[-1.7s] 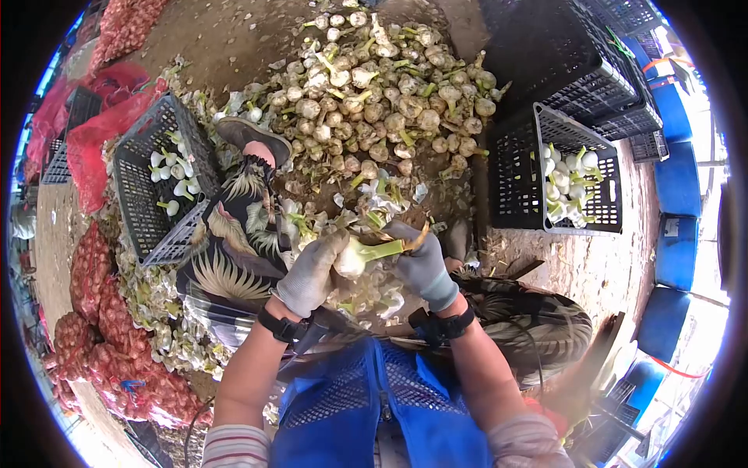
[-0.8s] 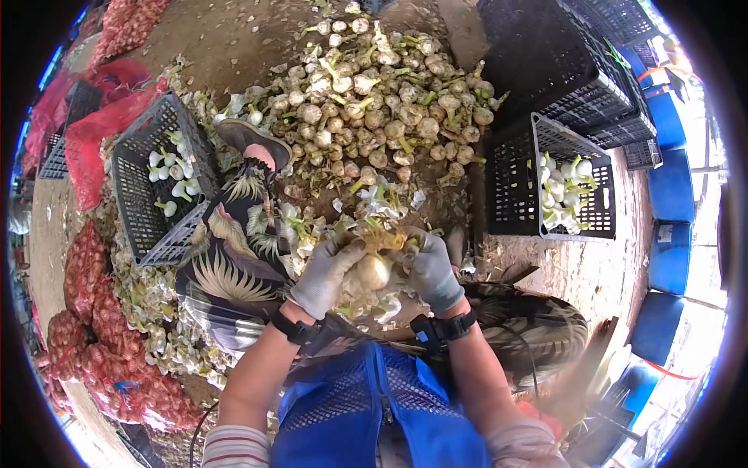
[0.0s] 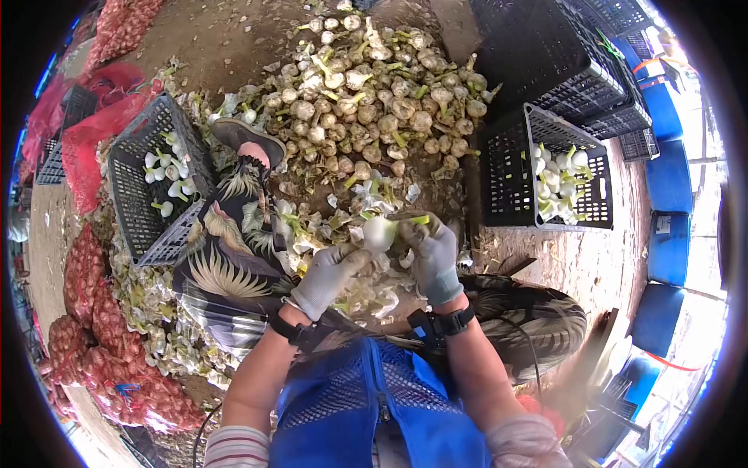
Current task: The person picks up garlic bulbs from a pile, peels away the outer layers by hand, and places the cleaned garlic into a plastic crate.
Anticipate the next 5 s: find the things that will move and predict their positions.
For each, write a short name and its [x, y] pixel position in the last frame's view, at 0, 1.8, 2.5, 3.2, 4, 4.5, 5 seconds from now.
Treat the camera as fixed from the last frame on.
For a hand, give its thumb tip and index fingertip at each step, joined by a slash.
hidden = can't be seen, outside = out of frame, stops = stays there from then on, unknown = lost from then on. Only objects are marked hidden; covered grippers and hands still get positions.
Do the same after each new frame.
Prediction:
large garlic bulb with green stem: [362, 171] [338, 219] [340, 243] [358, 257] [403, 252] [385, 250] [379, 257]
left hand: [366, 252]/[371, 257] [350, 232]/[331, 200] [333, 236]/[338, 213] [345, 228]/[369, 228] [387, 268]/[387, 265] [375, 251]/[385, 276] [373, 286]/[387, 292]
right hand: [407, 221]/[404, 217] [364, 212]/[359, 202] [367, 248]/[357, 223] [373, 255]/[370, 230] [409, 245]/[390, 231] [399, 235]/[394, 221] [365, 264]/[365, 243]

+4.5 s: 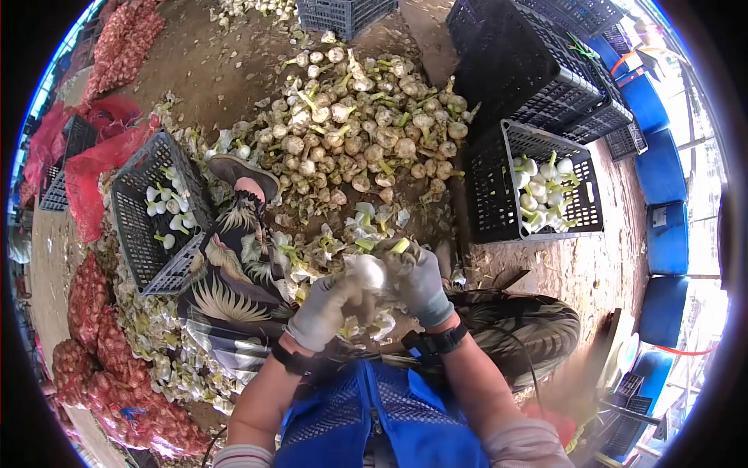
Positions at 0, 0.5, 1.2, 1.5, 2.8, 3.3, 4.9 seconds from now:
large garlic bulb with green stem: [368, 273] [364, 279] [379, 255] [361, 276] hidden hidden hidden
pinkish garlic bulb with green stem: hidden hidden hidden hidden hidden [348, 263] [342, 280]
left hand: [359, 274]/[371, 297] [359, 305]/[374, 311] [322, 308]/[343, 290] [360, 289]/[358, 281] [335, 252]/[324, 239] [351, 277]/[337, 243] [339, 267]/[346, 249]
right hand: [383, 258]/[378, 246] [354, 287]/[353, 268] [397, 239]/[369, 242] [378, 259]/[364, 261] [347, 225]/[340, 218] [364, 250]/[359, 243] [368, 259]/[352, 243]

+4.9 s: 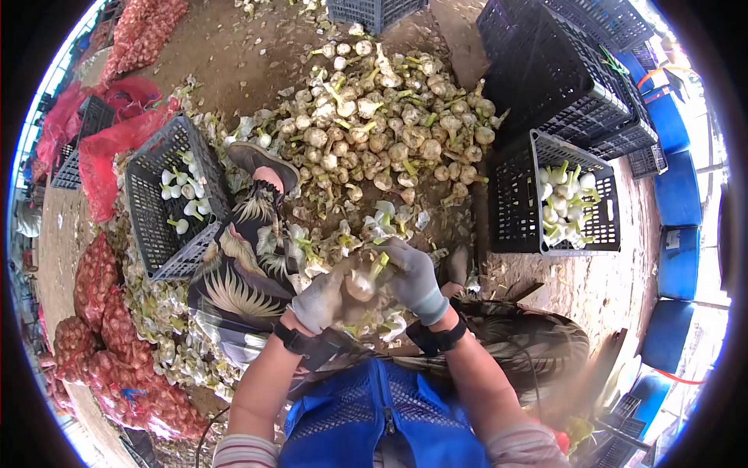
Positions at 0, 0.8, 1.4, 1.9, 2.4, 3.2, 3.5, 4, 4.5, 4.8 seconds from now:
pinkish garlic bulb with green stem: [360, 284] [398, 256] [384, 256] [369, 259] [365, 267] [384, 259] [370, 265] [368, 265] [365, 267] [358, 264]
left hand: [359, 273]/[366, 253] [368, 311]/[357, 293] [366, 269]/[364, 263] [346, 275]/[357, 258] [352, 271]/[356, 269] [371, 288]/[367, 277] [361, 277]/[370, 263] [379, 285]/[367, 244] [371, 279]/[359, 244] [364, 275]/[356, 244]
right hand: [388, 264]/[374, 246] [416, 242]/[414, 236] [411, 250]/[405, 246] [391, 276]/[382, 256] [381, 276]/[377, 261] [404, 252]/[400, 246] [375, 281]/[381, 266] [393, 253]/[384, 249] [388, 259]/[384, 253] [390, 257]/[383, 258]

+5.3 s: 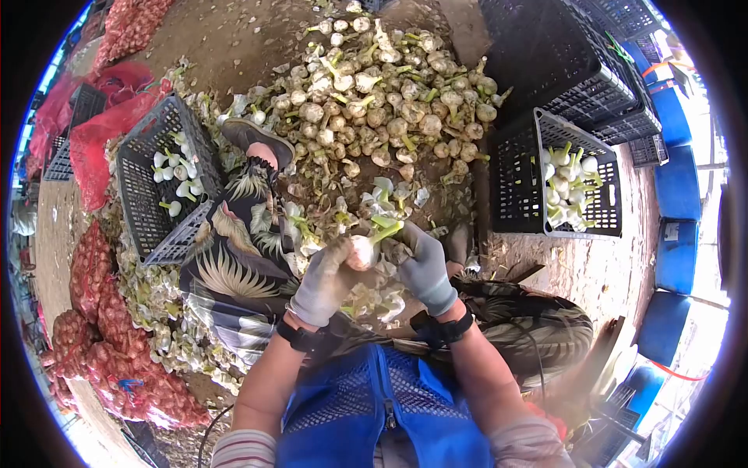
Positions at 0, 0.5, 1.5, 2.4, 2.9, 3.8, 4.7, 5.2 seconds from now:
pinkish garlic bulb with green stem: [359, 252] [353, 274] [374, 270] hidden hidden hidden hidden hidden
small garlic bulb: [407, 171] [407, 171] [407, 171] [402, 176] [362, 229] [361, 238] [398, 243] [355, 244]
left hand: [341, 241]/[368, 239] [341, 241]/[369, 265] [396, 289]/[379, 235] [360, 211]/[352, 202] [369, 238]/[361, 215] [354, 238]/[362, 225] [366, 280]/[364, 280] [359, 251]/[363, 227]
right hand: [386, 241]/[381, 233] [372, 269]/[363, 245] [394, 247]/[384, 256] [406, 193]/[397, 168] [384, 220]/[380, 221] [381, 235]/[373, 225] [419, 230]/[404, 231] [372, 258]/[373, 238]

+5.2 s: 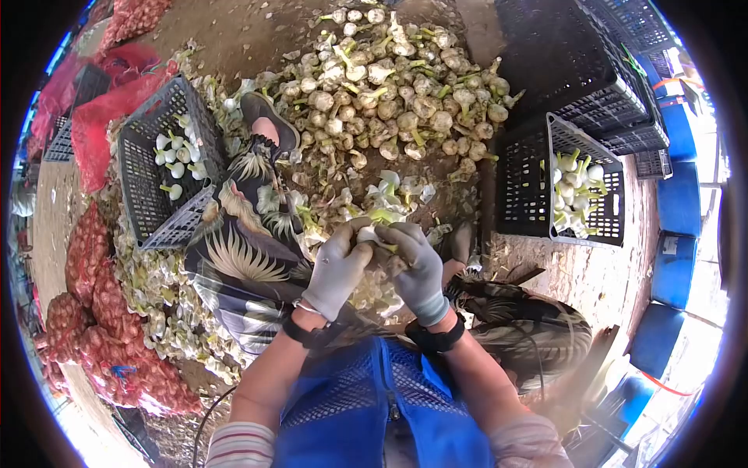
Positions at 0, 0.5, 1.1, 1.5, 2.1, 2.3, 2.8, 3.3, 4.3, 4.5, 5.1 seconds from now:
small garlic bulb: [367, 238] [380, 241] [385, 236] [277, 187] hidden hidden hidden hidden hidden hidden hidden
small garlic bulb with pale stem: [359, 160] [359, 160] [359, 160] [359, 160] [357, 180] [344, 202] [357, 227] [366, 240] [375, 257] [378, 252] [420, 228]
left hand: [368, 245]/[373, 221] [362, 251]/[370, 237] [383, 256]/[373, 257] [298, 205]/[299, 186] [322, 200]/[316, 184] [352, 218]/[341, 187] [371, 245]/[353, 211] [372, 252]/[366, 222] [375, 251]/[402, 247] [378, 242]/[387, 229] [365, 251]/[364, 240]
right hand: [381, 253]/[384, 232] [393, 239]/[394, 233] [411, 214]/[407, 218] [362, 187]/[359, 194] [371, 175]/[361, 158] [365, 186]/[356, 171] [389, 225]/[380, 219] [393, 243]/[389, 234] [416, 239]/[412, 218] [399, 252]/[399, 231] [436, 223]/[429, 217]

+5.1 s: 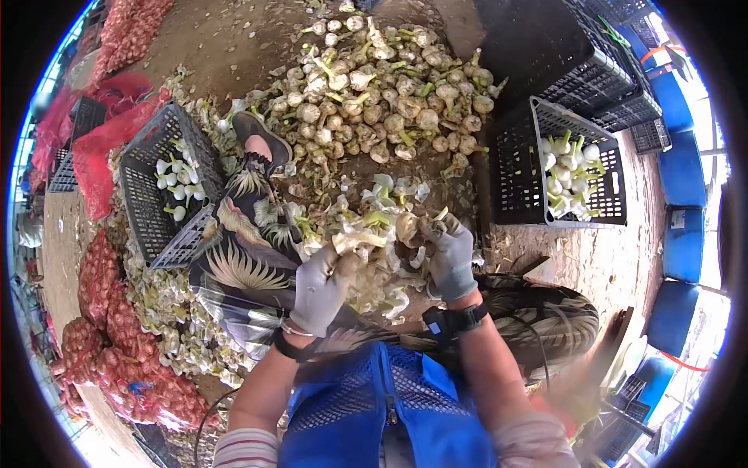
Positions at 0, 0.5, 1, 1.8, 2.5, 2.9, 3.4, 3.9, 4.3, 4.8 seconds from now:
small garlic bulb with pale stem: [407, 226] [364, 247] [395, 232] [396, 233] hidden hidden hidden hidden hidden hidden
garlic bulb with thick green stem: [379, 153] [379, 153] [379, 153] [379, 153] [378, 151] [347, 195] [352, 236] [350, 234] [351, 241] [370, 259]
left hand: [348, 252]/[349, 242] [354, 263]/[365, 237] [356, 273]/[362, 264] [350, 265]/[340, 246] [301, 210]/[306, 200] [337, 206]/[330, 191] [358, 249]/[349, 211] [357, 244]/[347, 211] [336, 214]/[366, 219] [359, 242]/[379, 239]
right hand: [422, 219]/[416, 214] [384, 255]/[378, 238] [412, 225]/[407, 220] [414, 220]/[402, 219] [380, 163]/[383, 142] [358, 199]/[354, 175] [376, 220]/[372, 214] [385, 230]/[377, 224] [385, 242]/[379, 227] [403, 254]/[389, 236]

